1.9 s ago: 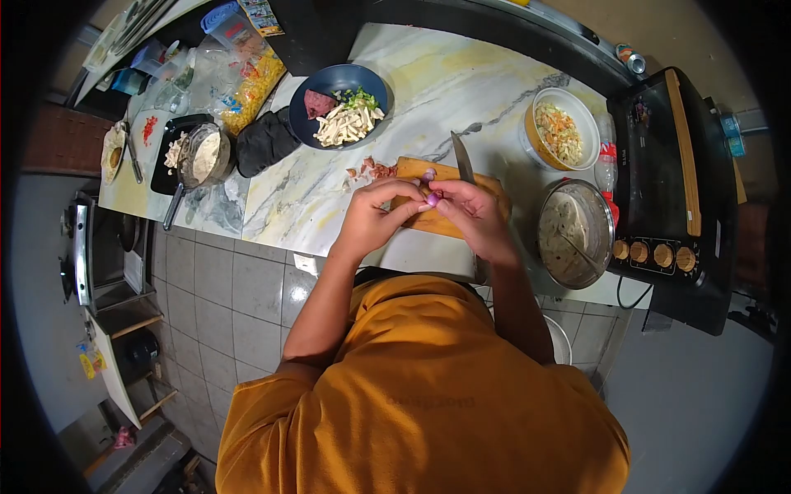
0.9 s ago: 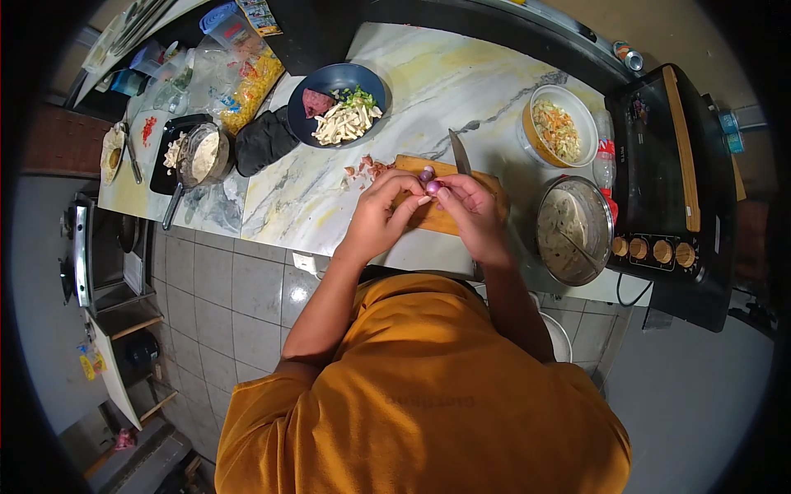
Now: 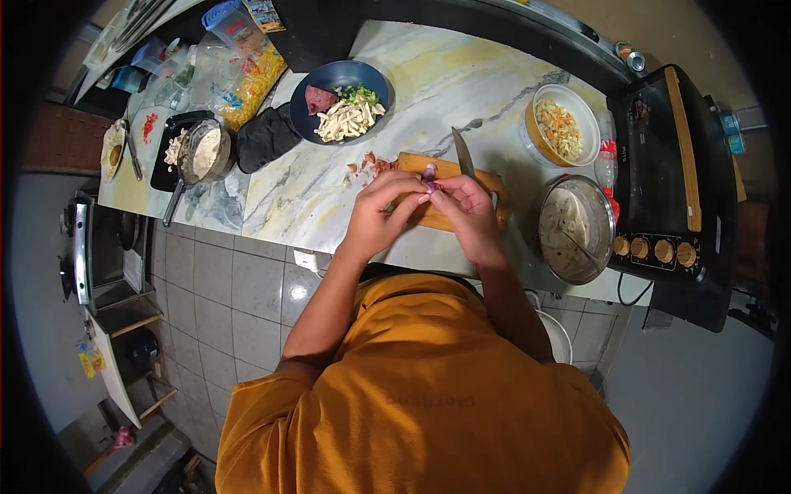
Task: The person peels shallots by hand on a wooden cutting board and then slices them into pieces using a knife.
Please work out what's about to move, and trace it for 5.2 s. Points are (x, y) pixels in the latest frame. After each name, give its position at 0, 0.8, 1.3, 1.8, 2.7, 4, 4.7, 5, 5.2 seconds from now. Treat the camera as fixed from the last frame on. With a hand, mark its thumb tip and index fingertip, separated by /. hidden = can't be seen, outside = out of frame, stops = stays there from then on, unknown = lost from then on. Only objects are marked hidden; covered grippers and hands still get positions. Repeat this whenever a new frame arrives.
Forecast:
small purple shallot: (431, 188) (431, 192) (423, 194) (407, 178) (435, 181) (415, 195) (404, 188) (409, 186) (415, 185)
left hand: (423, 198)/(421, 188) (420, 203)/(415, 196) (412, 202)/(409, 197) (396, 195)/(394, 194) (380, 166)/(377, 165) (408, 193)/(413, 190) (394, 186)/(396, 186) (399, 178)/(402, 181) (403, 177)/(407, 180)
right hand: (435, 195)/(434, 185) (437, 194)/(428, 183) (429, 195)/(420, 185) (413, 182)/(408, 171) (440, 183)/(437, 172) (416, 201)/(420, 190) (403, 195)/(404, 180) (408, 193)/(410, 179) (413, 193)/(416, 179)

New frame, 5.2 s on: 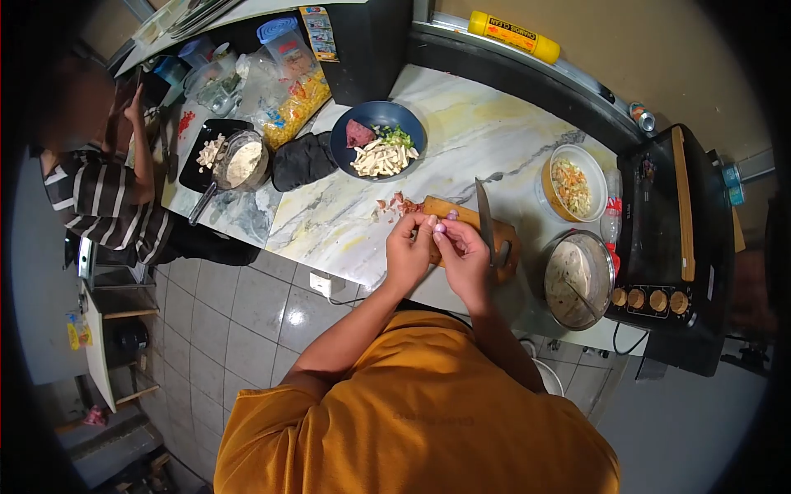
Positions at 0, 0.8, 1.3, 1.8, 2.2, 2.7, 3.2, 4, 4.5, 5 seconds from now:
small purple shallot: (440, 227) (457, 229) (463, 229) (463, 229) (467, 229) (463, 233) (462, 233) (431, 216) (444, 224) (484, 242)
small purple shallot piece: hidden hidden hidden hidden hidden hidden hidden (468, 241) (482, 252) (498, 265)
left hand: (431, 218)/(434, 221) (426, 207)/(425, 207) (456, 236)/(460, 221) (457, 233)/(461, 224) (461, 230)/(462, 226) (458, 231)/(460, 231) (456, 240)/(459, 221) (431, 218)/(431, 211) (444, 226)/(447, 220) (478, 242)/(483, 236)
right hand: (438, 234)/(441, 222) (456, 233)/(455, 221) (468, 235)/(460, 218) (467, 237)/(463, 224) (465, 236)/(466, 229) (462, 237)/(467, 230) (465, 242)/(471, 232) (466, 246)/(470, 237) (478, 265)/(490, 260) (489, 269)/(507, 251)

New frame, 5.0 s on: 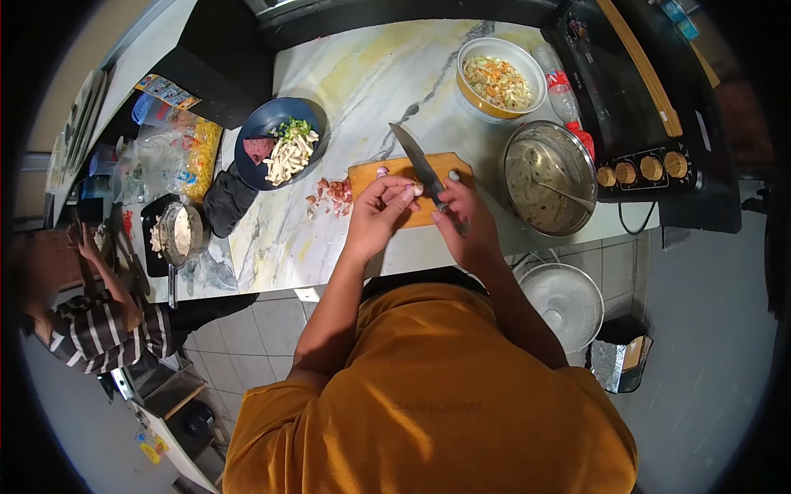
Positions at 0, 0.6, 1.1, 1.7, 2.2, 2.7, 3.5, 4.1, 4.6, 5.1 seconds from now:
small purple shallot: (415, 190) (415, 188) (419, 186) (419, 187) (419, 188) (413, 199) (415, 189) (403, 203) (412, 199) (403, 205)
small purple shallot piece: (442, 206) hidden hidden hidden hidden hidden hidden hidden (375, 206) (375, 206)
left hand: (408, 194)/(411, 184) (407, 194)/(408, 179) (407, 193)/(412, 181) (410, 194)/(417, 184) (408, 199)/(402, 188) (400, 204)/(397, 200) (411, 204)/(406, 197) (393, 198)/(389, 189) (339, 186)/(342, 186) (341, 196)/(341, 187)
right hand: (434, 216)/(446, 188) (422, 198)/(419, 176) (428, 189)/(417, 178) (426, 191)/(417, 179) (423, 198)/(420, 182) (418, 212)/(417, 193) (419, 200)/(422, 187) (405, 210)/(411, 196) (411, 212)/(410, 191) (405, 219)/(400, 199)

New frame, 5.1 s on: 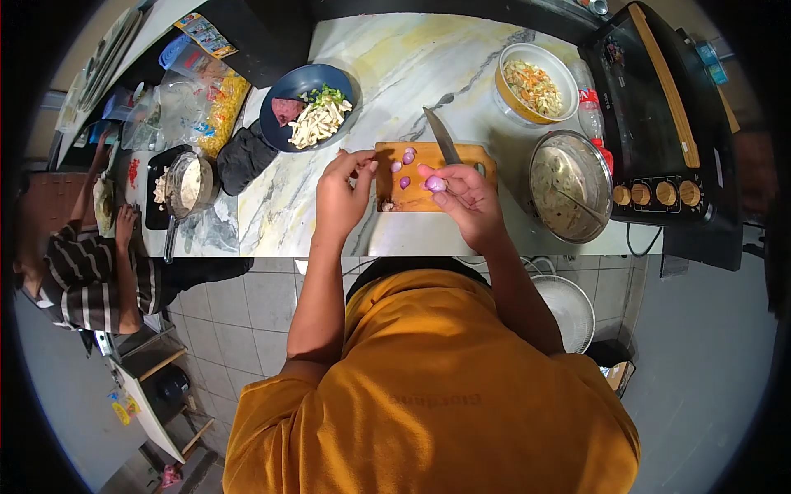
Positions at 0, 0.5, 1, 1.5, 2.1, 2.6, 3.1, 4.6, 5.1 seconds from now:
kitchen knife: (449, 149) (449, 149) (449, 149) (449, 149) (449, 149) (452, 166) (458, 164) (445, 171) (447, 176)
left hand: (370, 167)/(371, 158) (416, 189)/(417, 179) (421, 189)/(423, 175) (422, 189)/(424, 178) (424, 182)/(427, 170) (444, 187)/(440, 178) (439, 180)/(437, 172) (442, 183)/(438, 177) (442, 184)/(438, 179)
right hand: (435, 197)/(434, 177) (428, 197)/(425, 173) (427, 194)/(424, 179) (432, 193)/(430, 183) (434, 187)/(433, 176) (463, 218)/(481, 209) (475, 207)/(476, 213) (466, 216)/(467, 223) (467, 216)/(471, 227)

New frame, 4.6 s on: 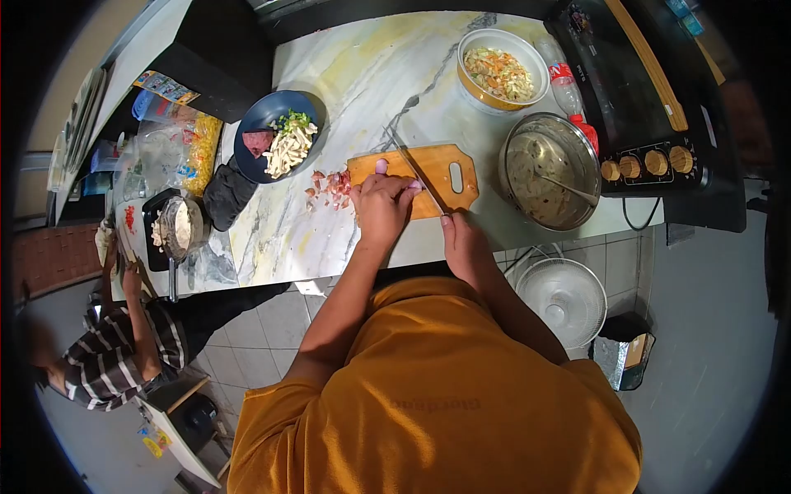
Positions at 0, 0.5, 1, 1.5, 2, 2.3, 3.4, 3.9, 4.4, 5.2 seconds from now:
kitchen knife: (419, 177) (422, 181) (422, 179) (420, 185) (426, 175) (443, 172) (462, 168) (472, 169) (442, 172) (426, 167)
left hand: (416, 191)/(412, 185) (416, 191)/(413, 186) (418, 189)/(413, 184) (415, 191)/(410, 186) (416, 190)/(410, 186) (422, 188)/(415, 180) (445, 183)/(445, 177) (459, 206)/(465, 191) (407, 197)/(402, 179) (423, 203)/(416, 189)
right hand: (445, 219)/(449, 226) (445, 220)/(452, 229) (442, 219)/(451, 231) (439, 228)/(451, 235) (451, 222)/(460, 229) (463, 216)/(471, 223) (482, 216)/(485, 224) (486, 217)/(488, 225) (458, 217)/(463, 221) (430, 207)/(438, 191)

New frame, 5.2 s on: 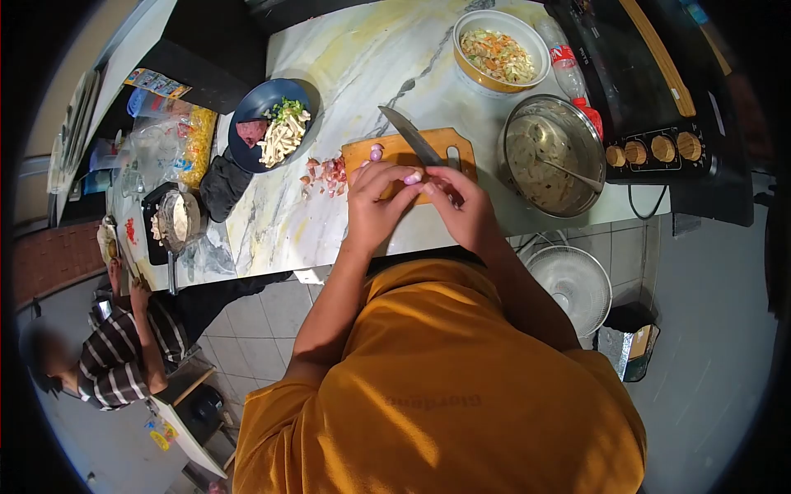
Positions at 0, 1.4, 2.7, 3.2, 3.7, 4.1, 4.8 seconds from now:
small purple shallot: (414, 178) (418, 196) (410, 180) (413, 184) (414, 185) (412, 182) (382, 169)
left hand: (418, 188)/(410, 174) (412, 207)/(421, 189) (403, 184)/(406, 179) (407, 190)/(410, 184) (407, 188)/(411, 186) (405, 182)/(408, 180) (374, 170)/(381, 165)
right hand: (426, 193)/(434, 175) (422, 190)/(423, 205) (418, 188)/(415, 175) (417, 192)/(414, 181) (418, 190)/(417, 179) (418, 184)/(414, 173) (415, 171)/(409, 163)

